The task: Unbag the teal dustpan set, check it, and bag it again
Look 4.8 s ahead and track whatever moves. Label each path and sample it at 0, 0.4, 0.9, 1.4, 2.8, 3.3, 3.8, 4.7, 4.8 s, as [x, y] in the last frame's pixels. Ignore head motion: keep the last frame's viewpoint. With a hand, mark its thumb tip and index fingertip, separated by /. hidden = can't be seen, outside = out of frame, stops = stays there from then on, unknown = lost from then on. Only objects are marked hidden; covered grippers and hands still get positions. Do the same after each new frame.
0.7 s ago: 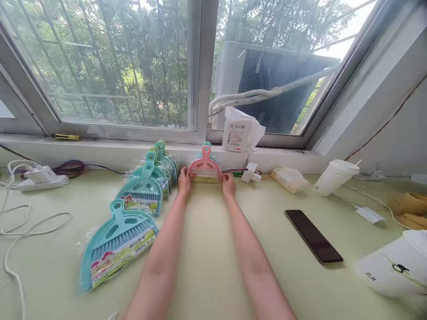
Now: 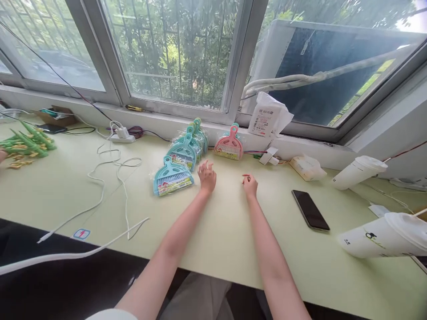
teal dustpan: [172, 177] [172, 181] [222, 197] [235, 186] [236, 190] [232, 203] [247, 188] [234, 188] [235, 189]
teal hand brush with blue bristles: [173, 175] [172, 179] [222, 195] [235, 185] [236, 189] [232, 201] [248, 187] [235, 190] [234, 191]
colorful paper label: [175, 185] [180, 188] [228, 206] [235, 199] [248, 197] [245, 204] [258, 192] [288, 207] [288, 207]
clear plastic bag: [172, 180] [172, 183] [223, 199] [234, 190] [233, 183] [213, 206] [161, 170] [161, 184] [161, 184]
left hand: [212, 171]/[214, 164] [183, 194]/[179, 185] [231, 214]/[238, 208] [228, 190]/[229, 186] [215, 179]/[214, 177] [214, 182]/[210, 179] [182, 171]/[162, 167] [224, 184]/[223, 186] [226, 185]/[226, 186]
right hand: [245, 178]/[242, 176] [244, 193]/[239, 191] [235, 202]/[237, 194] [250, 192]/[255, 186] [251, 193]/[254, 188] [247, 201]/[246, 192] [261, 192]/[264, 189] [263, 190]/[255, 188] [248, 192]/[245, 189]

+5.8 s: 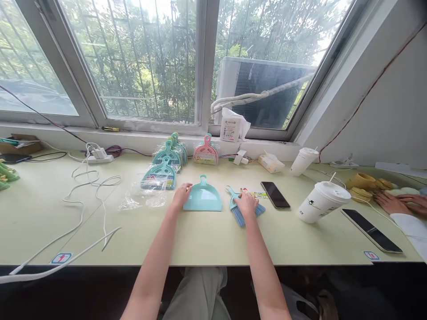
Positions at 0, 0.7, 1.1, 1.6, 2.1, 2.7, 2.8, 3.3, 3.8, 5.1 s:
teal dustpan: [203, 197] [212, 208] [226, 206] [225, 205] [223, 201] [202, 180] [201, 180] [209, 185] [211, 182] [221, 182]
teal hand brush with blue bristles: [242, 207] [225, 196] [226, 204] [226, 205] [224, 201] [203, 181] [202, 181] [210, 185] [212, 181] [221, 181]
colorful paper label: [258, 195] [258, 195] [258, 195] [258, 195] [258, 195] [255, 193] [243, 190] [235, 187] [218, 188] [226, 188]
clear plastic bag: [143, 195] [143, 195] [143, 195] [143, 195] [143, 195] [143, 195] [143, 195] [143, 195] [143, 195] [176, 176]
left hand: [191, 186]/[194, 185] [203, 194]/[200, 200] [216, 200]/[211, 209] [206, 198]/[213, 196] [208, 189]/[208, 178] [197, 183]/[194, 182] [197, 184]/[192, 181] [206, 186]/[204, 181] [211, 191]/[208, 183] [185, 186]/[193, 182]
right hand: [237, 199]/[239, 198] [226, 193]/[227, 192] [222, 196]/[223, 197] [217, 199]/[219, 199] [220, 193]/[222, 192] [238, 191]/[242, 188] [233, 191]/[232, 190] [235, 185]/[235, 183] [211, 192]/[215, 182] [226, 190]/[228, 186]

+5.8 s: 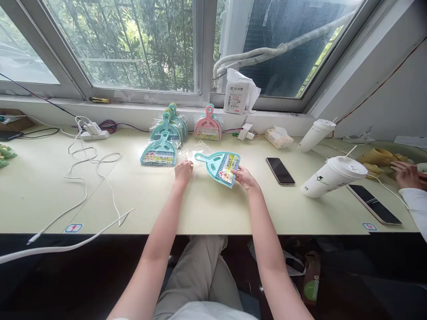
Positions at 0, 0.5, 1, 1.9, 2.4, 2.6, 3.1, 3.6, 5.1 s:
teal dustpan: [220, 166] [222, 163] [217, 156] [224, 156] [218, 155] [217, 156] [205, 166] [205, 172] [222, 156]
teal hand brush with blue bristles: [220, 165] [222, 162] [217, 154] [224, 154] [218, 154] [217, 154] [206, 164] [205, 171] [222, 154]
colorful paper label: [228, 168] [228, 166] [223, 161] [227, 162] [223, 161] [222, 162] [213, 170] [213, 174] [225, 163]
clear plastic bag: [193, 156] [193, 151] [198, 142] [212, 152] [205, 152] [201, 154] [192, 165] [196, 177] [220, 157]
left hand: [192, 166]/[195, 165] [192, 161]/[194, 159] [187, 153]/[175, 150] [218, 168]/[220, 164] [204, 157]/[211, 155] [187, 152]/[200, 148] [175, 151]/[191, 148] [183, 156]/[186, 155] [209, 161]/[216, 160]
right hand: [230, 170]/[231, 165] [228, 167]/[230, 164] [224, 164]/[226, 161] [228, 164]/[230, 161] [224, 165]/[225, 162] [224, 165]/[224, 162] [216, 172]/[215, 168] [216, 175]/[214, 170] [226, 165]/[229, 161]

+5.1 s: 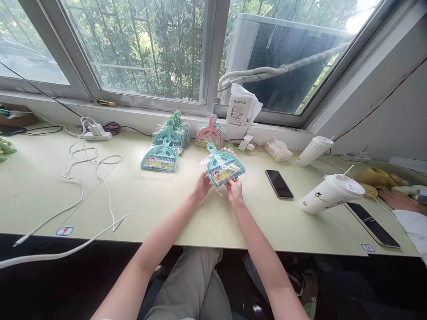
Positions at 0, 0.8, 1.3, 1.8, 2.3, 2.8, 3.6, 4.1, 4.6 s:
teal dustpan: [223, 166] [218, 167] [224, 165] [221, 166] [212, 167] [217, 171] [231, 165] [222, 166] [214, 162]
teal hand brush with blue bristles: [223, 164] [218, 165] [224, 163] [221, 164] [212, 165] [218, 169] [231, 163] [223, 164] [214, 161]
colorful paper label: [226, 173] [222, 174] [227, 173] [224, 175] [214, 174] [217, 177] [228, 174] [220, 175] [214, 170]
clear plastic bag: [222, 167] [220, 166] [224, 166] [222, 169] [214, 171] [216, 172] [230, 169] [221, 169] [214, 164]
left hand: [210, 170]/[217, 170] [207, 165]/[212, 165] [212, 171]/[217, 165] [214, 176]/[212, 168] [206, 173]/[204, 169] [205, 178]/[208, 175] [220, 190]/[218, 168] [205, 174]/[205, 171] [199, 169]/[200, 167]
right hand: [227, 176]/[230, 172] [223, 176]/[225, 173] [228, 175]/[230, 170] [224, 176]/[226, 172] [237, 179]/[236, 175] [235, 177]/[231, 175] [241, 177]/[243, 171] [233, 179]/[236, 172] [227, 172]/[228, 167]

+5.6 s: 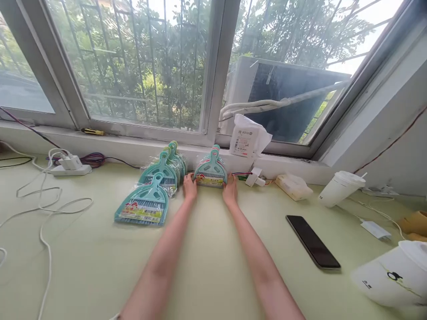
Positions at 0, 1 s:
left hand: [195, 181]/[194, 174] [166, 218]/[161, 205]
right hand: [225, 182]/[230, 173] [230, 220]/[232, 208]

